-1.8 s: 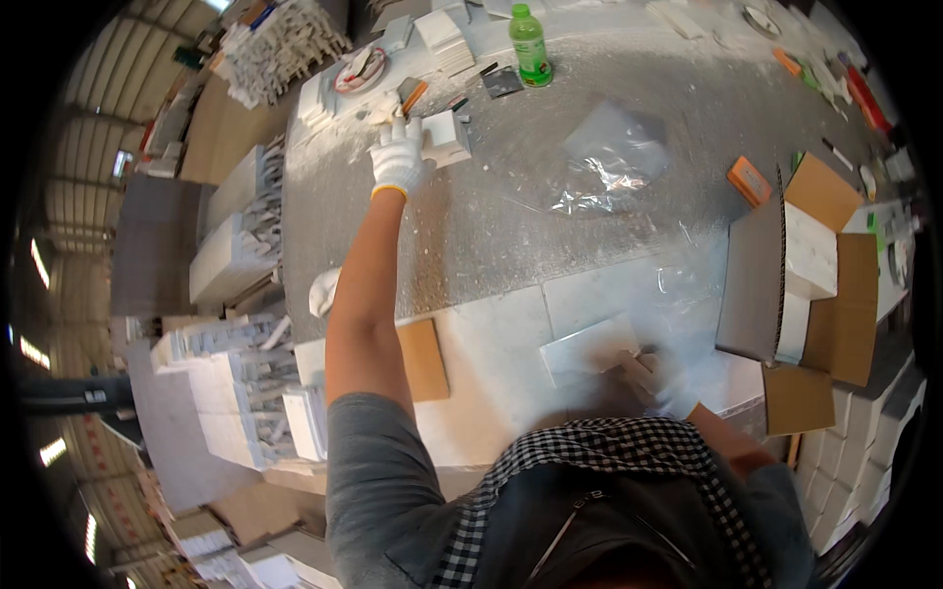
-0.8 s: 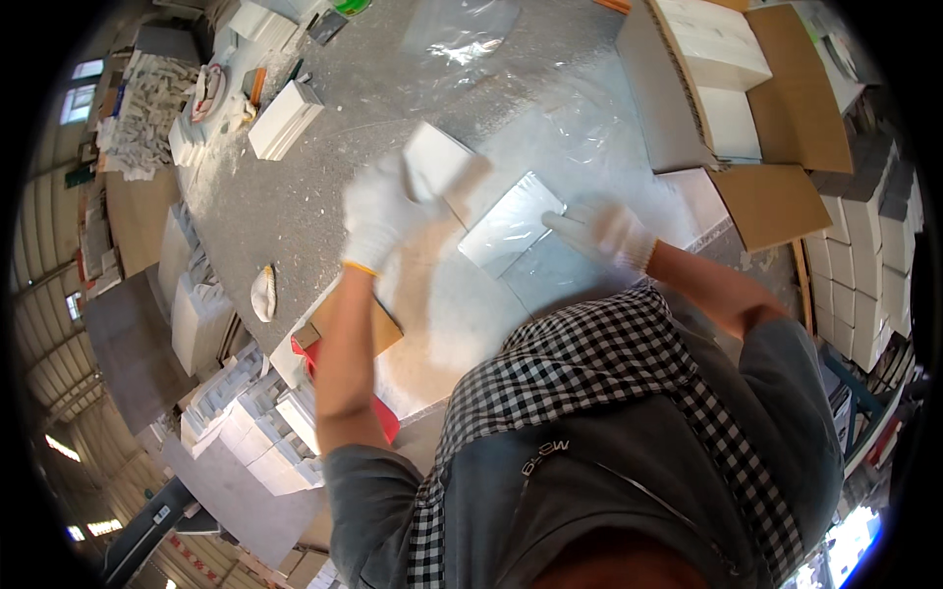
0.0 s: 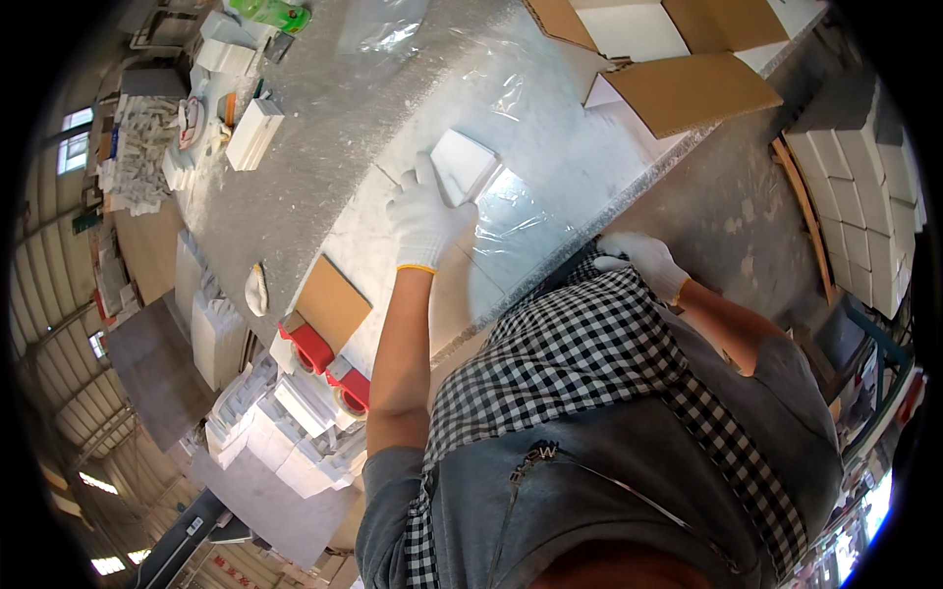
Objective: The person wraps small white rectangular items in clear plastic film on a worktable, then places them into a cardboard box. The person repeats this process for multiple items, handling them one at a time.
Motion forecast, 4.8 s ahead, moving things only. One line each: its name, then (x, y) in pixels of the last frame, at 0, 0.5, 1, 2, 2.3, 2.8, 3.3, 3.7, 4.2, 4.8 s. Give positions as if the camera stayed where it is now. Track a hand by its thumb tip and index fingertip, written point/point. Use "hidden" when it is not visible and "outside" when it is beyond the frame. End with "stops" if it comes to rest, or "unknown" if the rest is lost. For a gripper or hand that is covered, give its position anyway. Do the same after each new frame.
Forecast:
clear plastic film strip: (516, 224) (515, 228) (506, 241) (446, 159) (435, 150) (447, 162) (434, 162) (431, 159) (433, 161) (450, 176)
white marble tile: (454, 169) (453, 178) (430, 199) stops
white marble tile: (250, 131) (250, 131) (250, 131) (250, 131) (250, 131) (250, 131) (250, 131) (250, 131) (269, 123) (387, 164)
left hand: (467, 204)/(421, 162) (463, 202)/(415, 153) (462, 246)/(432, 208) (414, 181)/(423, 178) (411, 185)/(416, 180) (417, 192)/(423, 189) (406, 183)/(406, 185) (297, 152)/(269, 148) (271, 143)/(255, 117) (393, 198)/(362, 164)
right hand: (593, 267)/(598, 250) (570, 275)/(562, 276) (553, 249)/(551, 260) (450, 125)/(437, 99) (445, 140)/(429, 94) (463, 143)/(459, 105) (454, 135)/(442, 104) (458, 137)/(448, 110) (470, 139)/(459, 114) (454, 125)/(442, 98)

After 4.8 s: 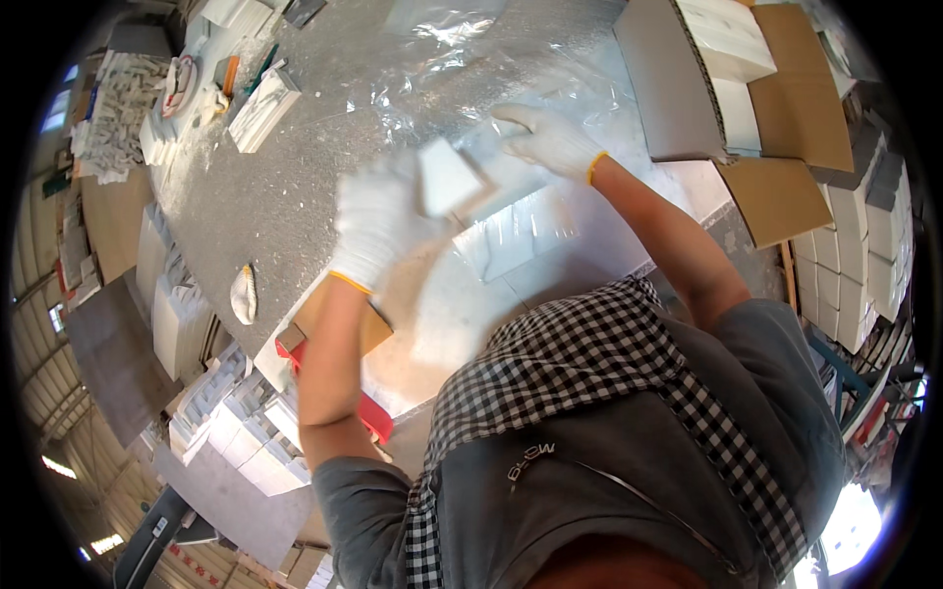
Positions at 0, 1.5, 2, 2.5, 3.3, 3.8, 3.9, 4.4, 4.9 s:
clear plastic film strip: (494, 199) (447, 120) (499, 229) (560, 320) (540, 265) (541, 243) (541, 239) (557, 243) (554, 243)
white marble tile: (439, 180) (514, 237) stops
grey-veined marble tile: (261, 106) (261, 106) (261, 106) (261, 106) (261, 106) (261, 106) (261, 106) (276, 94) (280, 107)
left hand: (438, 218)/(405, 173) (420, 135)/(399, 115) (482, 255)/(387, 124) (548, 369)/(546, 358) (539, 335)/(530, 326) (316, 163)/(292, 154) (292, 144)/(267, 133) (283, 128)/(260, 86) (304, 141)/(271, 122)
right hand: (509, 144)/(495, 110) (419, 45)/(406, 48) (593, 239)/(549, 222) (645, 329)/(635, 323) (584, 310)/(577, 304) (583, 298)/(578, 293) (583, 296)/(578, 291) (555, 289)/(555, 288) (555, 294)/(557, 292)

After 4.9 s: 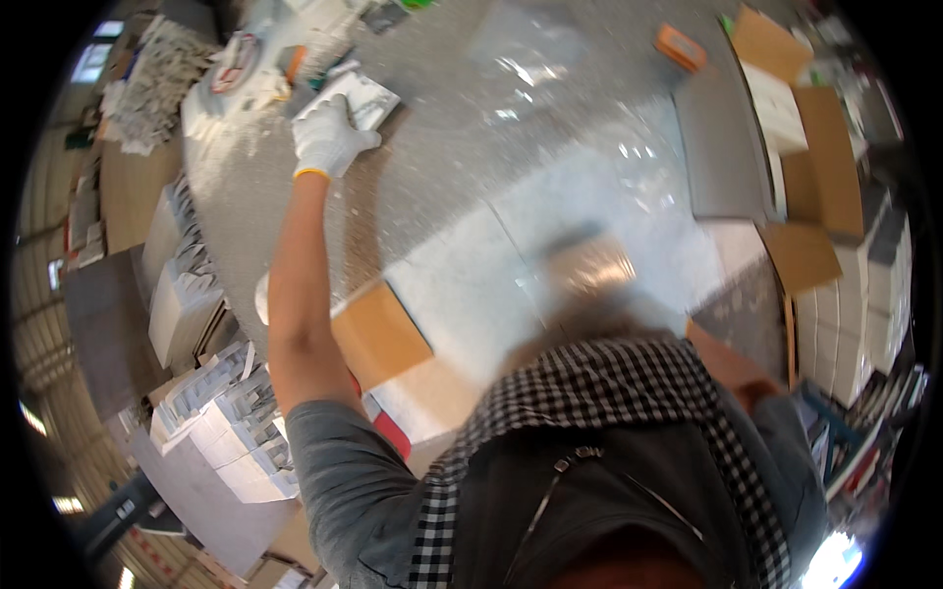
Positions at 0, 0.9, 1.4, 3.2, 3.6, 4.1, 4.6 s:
clear plastic film strip: (597, 287) (593, 308) (591, 315) (562, 229) (563, 234) (561, 238) (579, 232)
grey-veined marble tile: (359, 100) (598, 256) (592, 263) (587, 278) stops
white marble tile: hidden (339, 102) (339, 102) (339, 102) (347, 98) (349, 101) (559, 203)
left hand: (374, 141)/(343, 114) (583, 286)/(562, 231) (564, 302)/(566, 219) (472, 187)/(455, 188) (341, 122)/(330, 84) (346, 130)/(328, 102) (535, 239)/(517, 183)
right hand: (593, 334)/(591, 334) (603, 344)/(593, 335) (599, 352)/(589, 342) (571, 197)/(571, 196) (575, 203)/(574, 199) (579, 201)/(572, 195) (579, 180)/(575, 179)

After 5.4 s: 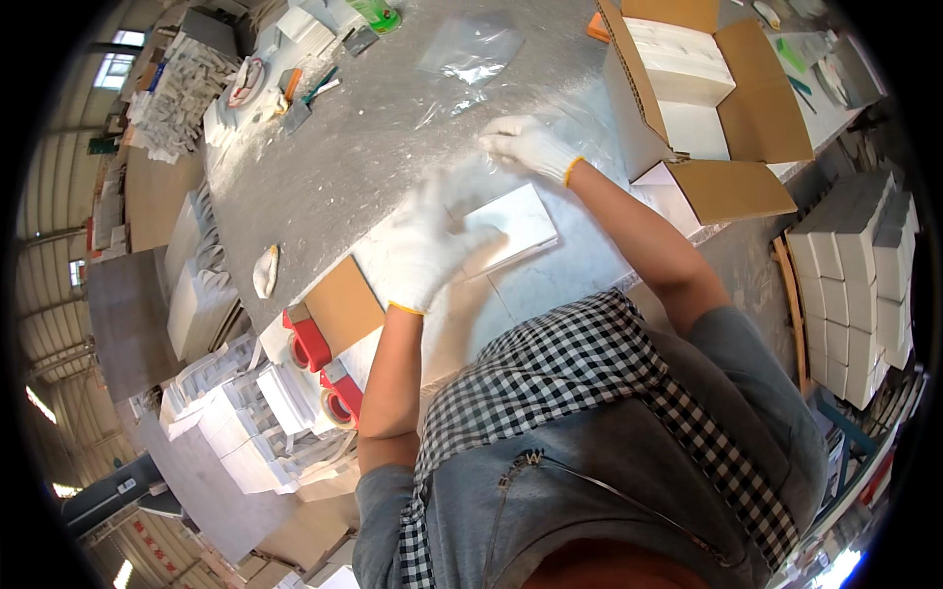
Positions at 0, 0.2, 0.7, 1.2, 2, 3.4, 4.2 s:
clear plastic film strip: (474, 174) (460, 179) (495, 233) (494, 234) (497, 228) (478, 230) (515, 288)
stack of film-wrapped white tiles: (513, 255) (513, 255) (513, 255) (513, 255) (505, 251) (483, 240) (518, 297)
white marble tile: (504, 228) (504, 228) (504, 228) (504, 228) (494, 223) (478, 227) (508, 271)
left hand: (495, 237)/(431, 174) (446, 209)/(404, 184) (462, 269)/(467, 253) (467, 263)/(441, 230) (477, 265)/(468, 213) (455, 229)/(452, 230) (511, 332)/(448, 269)
right hand: (484, 148)/(481, 149) (484, 148)/(476, 147) (539, 239)/(531, 231) (546, 253)/(537, 244) (546, 254)/(534, 241) (493, 210)/(512, 186) (553, 310)/(539, 234)

